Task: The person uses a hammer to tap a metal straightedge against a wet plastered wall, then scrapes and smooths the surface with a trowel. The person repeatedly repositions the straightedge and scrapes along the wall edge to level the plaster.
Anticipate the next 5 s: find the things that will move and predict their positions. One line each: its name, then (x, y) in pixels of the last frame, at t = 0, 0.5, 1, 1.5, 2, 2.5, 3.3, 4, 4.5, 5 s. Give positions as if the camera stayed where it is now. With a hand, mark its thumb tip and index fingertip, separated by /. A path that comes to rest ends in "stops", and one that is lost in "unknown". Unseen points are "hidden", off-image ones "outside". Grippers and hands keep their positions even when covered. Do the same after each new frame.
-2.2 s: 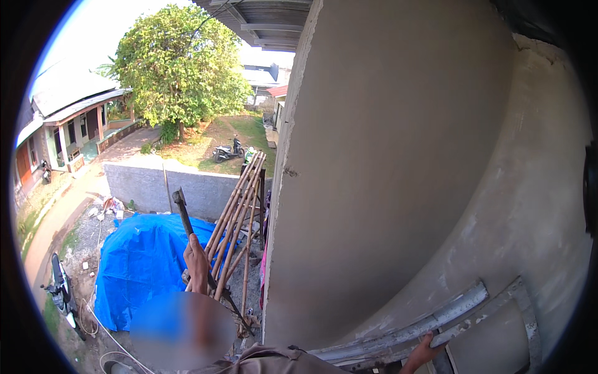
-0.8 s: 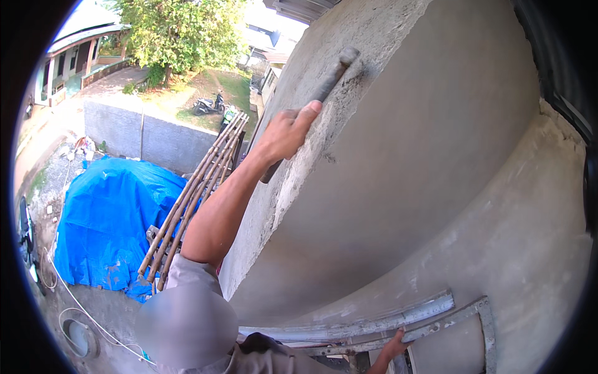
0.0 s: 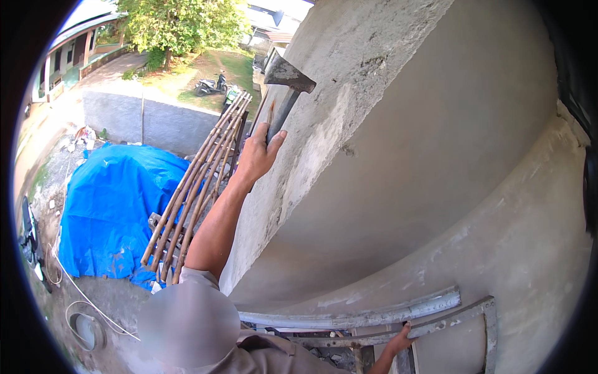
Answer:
hatchet-style hammer with dark handle: (282, 108) (275, 76) (301, 98) (286, 111) (219, 157) (198, 277) (269, 331) (273, 346) (271, 338) (282, 338)
left hand: (283, 129)/(269, 135) (287, 99)/(277, 111) (297, 114)/(283, 125) (284, 129)/(269, 141) (231, 186)/(219, 187) (212, 278)/(207, 277) (263, 336)/(260, 330) (264, 346)/(269, 340) (269, 345)/(266, 338) (269, 344)/(273, 342)

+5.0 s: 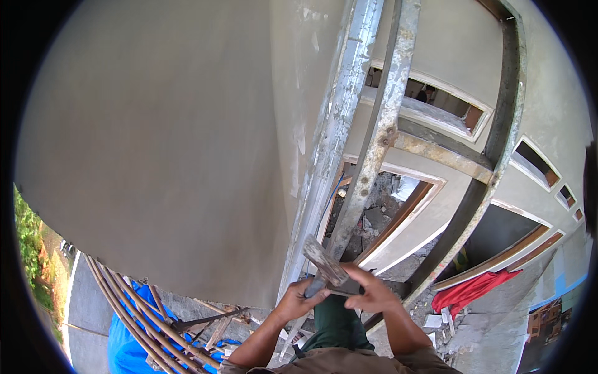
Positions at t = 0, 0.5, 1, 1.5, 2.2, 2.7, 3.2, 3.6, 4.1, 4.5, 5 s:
hatchet-style hammer with dark handle: (321, 273) (420, 266) (386, 272) (386, 277) (390, 285) (378, 294) (300, 281) (262, 276) (225, 216) (152, 138) (120, 126)
long metal straightedge: (329, 145) (329, 145) (329, 145) (287, 257) (313, 180) (310, 146) (173, 35) (99, 69) (95, 20) (98, 33) (93, 67)
left hand: (328, 294)/(325, 286) (332, 307)/(328, 292) (285, 316)/(283, 317) (313, 247)/(304, 243) (310, 228)/(284, 213) (288, 240)/(279, 243) (239, 285)/(229, 295) (185, 268)/(179, 275) (73, 138)/(39, 138) unknown
right hand: (342, 298)/(337, 273) (402, 267)/(399, 267) (380, 257)/(378, 260) (382, 258)/(382, 266) (386, 275)/(385, 279) (360, 302)/(361, 303) (285, 294)/(284, 284) (252, 277)/(252, 269) (211, 226)/(219, 223) (130, 158)/(146, 158) (100, 147)/(118, 149)

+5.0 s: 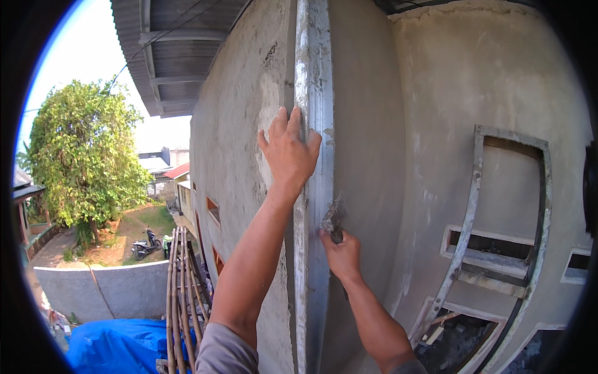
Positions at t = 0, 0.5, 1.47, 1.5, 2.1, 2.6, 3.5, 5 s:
hatchet-style hammer with dark handle: (336, 230) (339, 226) (334, 227) (334, 229) (340, 238) (320, 298) hidden (311, 282)
long metal straightedge: (316, 187) (316, 235) (310, 276) (311, 278) (305, 273) (289, 289) (305, 316) (293, 186)
left hand: (311, 133)/(293, 108) (256, 216)/(246, 196) (303, 329)/(288, 313) (303, 328)/(288, 313) (298, 318)/(284, 305) (296, 317)/(277, 303) (296, 319)/(279, 302) (294, 188)/(265, 162)
right hand: (324, 232)/(328, 239) (321, 228)/(326, 232) (318, 228)/(323, 238) (318, 228)/(324, 239) (315, 233)/(324, 240) (307, 301)/(319, 296) (315, 280)/(320, 280) (310, 290)/(312, 289)

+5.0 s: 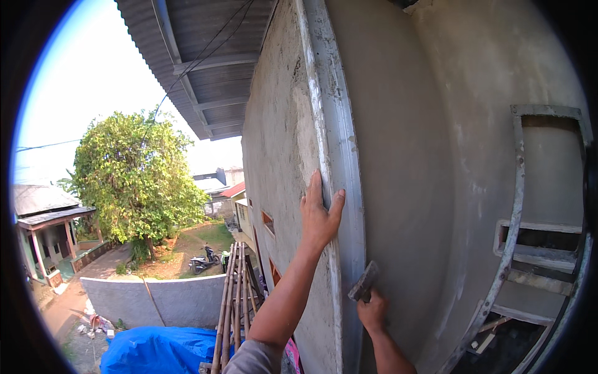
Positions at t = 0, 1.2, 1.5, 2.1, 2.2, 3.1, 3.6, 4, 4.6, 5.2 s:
hatchet-style hammer with dark handle: (365, 288) (374, 289) (377, 288) (385, 286) (380, 288) hidden hidden hidden (376, 287) (375, 292)
long metal straightedge: (344, 192) (353, 189) (360, 204) (365, 300) (358, 316) (352, 334) (352, 333) (351, 335) (354, 308) (358, 271)
left hand: (342, 193)/(313, 171) (345, 195)/(321, 167) (349, 189)/(322, 166) (356, 365)/(332, 346) (354, 364)/(332, 344) (347, 368)/(327, 351) (346, 368)/(327, 350) (346, 368)/(328, 350) (349, 355)/(332, 336) (358, 317)/(332, 295)
right hand: (364, 296)/(366, 295) (370, 299)/(372, 297) (373, 298)/(374, 294) (373, 290)/(374, 289) (370, 289)/(372, 288) (362, 282)/(368, 281) (361, 282)/(367, 284) (362, 282)/(367, 283) (366, 292)/(369, 288) (369, 296)/(372, 292)

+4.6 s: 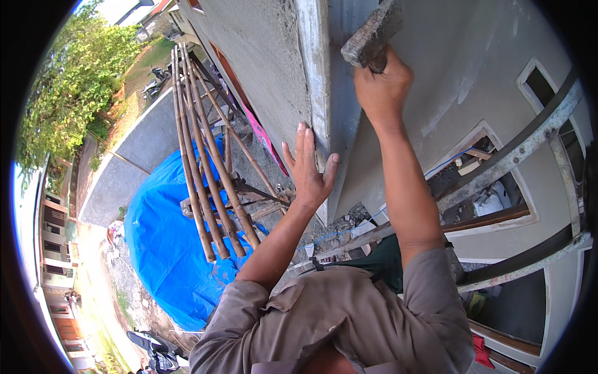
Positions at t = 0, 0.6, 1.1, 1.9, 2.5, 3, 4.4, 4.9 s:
hatchet-style hammer with dark handle: (376, 50) (371, 59) (354, 63) (382, 58) (378, 69) (371, 59) (380, 60) (406, 63)
long metal straightedge: (335, 84) (340, 20) outside (338, 70) (334, 28) hidden outside outside
left hand: (333, 158)/(305, 131) (345, 101)/(296, 63) (321, 99)/(285, 66) (344, 130)/(290, 72) (340, 126)/(300, 76) unknown
right hand: (358, 56)/(363, 50) (360, 64)/(366, 59) (347, 69)/(355, 65) (360, 59)/(370, 55) (358, 64)/(370, 60) (359, 64)/(366, 62) (363, 57)/(367, 58) (382, 54)/(382, 56)

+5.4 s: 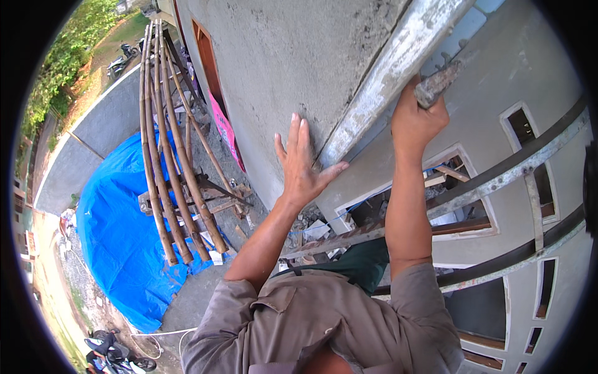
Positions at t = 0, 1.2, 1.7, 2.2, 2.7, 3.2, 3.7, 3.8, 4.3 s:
hatchet-style hammer with dark handle: (433, 89) hidden (446, 94) (487, 90) (495, 85) (481, 102) (388, 69) (382, 68) (377, 76)
long metal straightedge: (397, 75) (357, 125) (382, 112) (370, 152) (374, 152) (386, 139) (342, 87) (342, 75) outside
left hand: (342, 166)/(308, 120) (324, 169)/(296, 117) (353, 168)/(320, 118) (244, 255)/(244, 256) (233, 254)/(231, 256) (244, 275)/(246, 275) (224, 202)/(223, 192) (224, 188)/(223, 176) unknown
right hand: (409, 74)/(410, 73) (394, 57)/(401, 64) (428, 75)/(427, 77) (468, 85)/(468, 75) (468, 72)/(476, 66) (445, 85)/(444, 74) (379, 68)/(391, 71) (375, 70)/(388, 72) (367, 76)/(384, 78)

